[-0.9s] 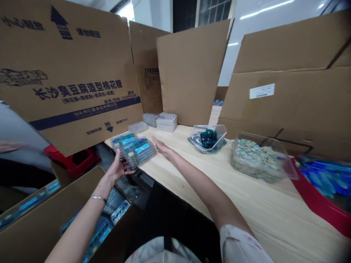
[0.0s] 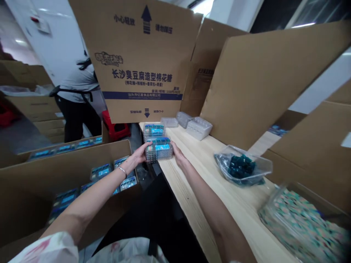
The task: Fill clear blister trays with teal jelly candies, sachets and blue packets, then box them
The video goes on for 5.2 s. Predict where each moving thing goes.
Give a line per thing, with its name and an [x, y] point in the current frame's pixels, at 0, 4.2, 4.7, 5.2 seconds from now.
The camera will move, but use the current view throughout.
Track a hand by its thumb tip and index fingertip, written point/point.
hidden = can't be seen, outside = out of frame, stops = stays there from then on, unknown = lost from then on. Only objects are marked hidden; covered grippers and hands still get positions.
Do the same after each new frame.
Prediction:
stack of filled blister trays: [159, 149] hidden [81, 187] [83, 183]

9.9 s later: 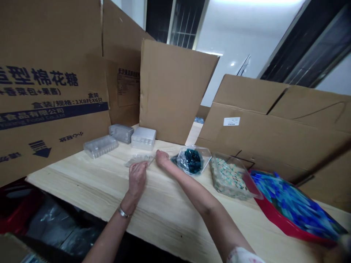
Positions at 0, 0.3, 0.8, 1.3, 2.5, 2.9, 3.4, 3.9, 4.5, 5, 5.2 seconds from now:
clear plastic tray lid: hidden hidden [176, 155] [168, 155] hidden hidden hidden hidden hidden [163, 152] [163, 152]
empty clear blister tray: hidden hidden hidden hidden hidden hidden hidden hidden [145, 189] [137, 195] [127, 195]
empty clear blister tray: [139, 161] [154, 161] [161, 202] [132, 197] [196, 201] [208, 212] [220, 233] [220, 242] [117, 217] [109, 208] [94, 210]
left hand: [144, 169]/[149, 166] [150, 173]/[154, 174] [152, 198]/[148, 188] [129, 196]/[121, 191] [184, 197]/[190, 186] [200, 208]/[205, 196] [223, 236]/[213, 211] [220, 237]/[213, 213] [117, 211]/[112, 206] [108, 208]/[101, 207] [94, 209]/[88, 209]
right hand: [154, 155]/[152, 153] [170, 157]/[168, 151] [177, 201]/[171, 194] [161, 159]/[157, 156] [196, 227]/[188, 228] [213, 231]/[209, 236] [225, 257]/[220, 259] [229, 255]/[221, 255] [160, 195]/[157, 199] [141, 197]/[148, 191] [135, 198]/[143, 190]

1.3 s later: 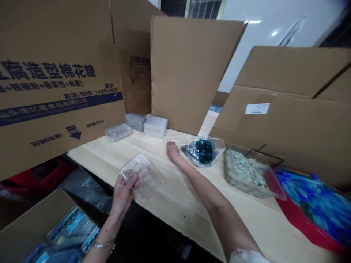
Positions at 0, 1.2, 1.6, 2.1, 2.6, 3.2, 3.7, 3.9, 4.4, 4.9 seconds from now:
empty clear blister tray: hidden hidden hidden hidden hidden [154, 174] [146, 177] [137, 175] [126, 170] [140, 160]
empty clear blister tray: [141, 176] [199, 187] [211, 199] [220, 220] [219, 226] [129, 189] [124, 182] [112, 181] [106, 186] [143, 178]
left hand: [139, 174]/[133, 170] [187, 181]/[196, 173] [202, 193]/[210, 184] [223, 223]/[217, 199] [219, 222]/[216, 200] [129, 185]/[126, 181] [122, 181]/[118, 180] [112, 180]/[109, 180] [106, 182]/[106, 180] [132, 179]/[145, 167]
right hand: [172, 147]/[168, 143] [196, 209]/[188, 208] [213, 216]/[209, 220] [222, 241]/[218, 241] [226, 239]/[219, 238] [166, 178]/[164, 181] [151, 177]/[158, 174] [146, 178]/[153, 172] [135, 166]/[133, 166] [143, 186]/[143, 187]

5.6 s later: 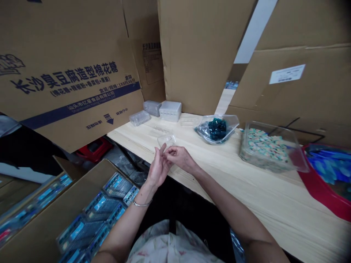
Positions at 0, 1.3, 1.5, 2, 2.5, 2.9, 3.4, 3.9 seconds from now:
empty clear blister tray: hidden hidden hidden [181, 145] [176, 139] [171, 140] [170, 138] [173, 130]
empty clear blister tray: [167, 147] [160, 149] [160, 148] [146, 148] [146, 144] [147, 141] [152, 133] [154, 135]
left hand: [157, 148]/[167, 143] [156, 152]/[159, 147] [156, 152]/[158, 148] [144, 146]/[142, 148] [150, 147]/[137, 143] [153, 145]/[148, 138] [158, 137]/[158, 133] [162, 139]/[162, 136]
right hand: [165, 155]/[164, 156] [158, 157]/[158, 159] [159, 156]/[158, 158] [180, 156]/[175, 158] [174, 146]/[171, 147] [169, 144]/[166, 145] [169, 144]/[167, 145] [170, 135]/[169, 133]

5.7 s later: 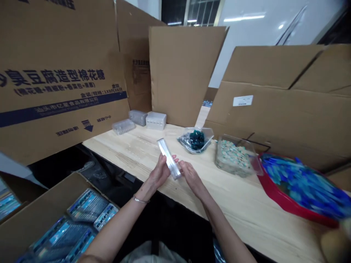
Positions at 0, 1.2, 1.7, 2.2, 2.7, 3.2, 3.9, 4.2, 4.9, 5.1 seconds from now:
stack of nested clear trays: [169, 159] [176, 183] [177, 186] [179, 186] [178, 186] [161, 188] [137, 192] [132, 191] [131, 188] [144, 183]
empty clear blister tray: hidden hidden hidden hidden hidden [186, 177] [173, 163] [168, 164] [151, 165] hidden
right hand: [181, 162]/[177, 163] [182, 185]/[180, 186] [182, 183]/[179, 185] [185, 183]/[181, 186] [184, 183]/[181, 186] [191, 175]/[190, 176] [180, 170]/[176, 171] unknown

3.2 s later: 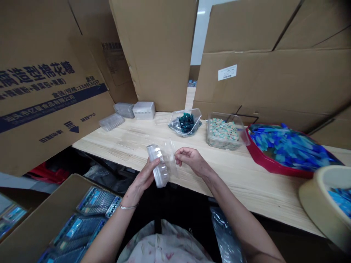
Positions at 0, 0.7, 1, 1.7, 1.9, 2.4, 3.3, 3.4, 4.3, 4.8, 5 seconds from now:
stack of nested clear trays: [151, 173] [129, 180] [124, 180] [122, 178] [132, 171] [150, 170] [138, 175] [139, 174] [151, 170] [153, 170] [153, 168]
empty clear blister tray: [171, 158] [164, 149] [158, 150] [140, 154] hidden hidden [146, 155] stops
right hand: [177, 156]/[177, 157] [172, 154]/[168, 155] unknown

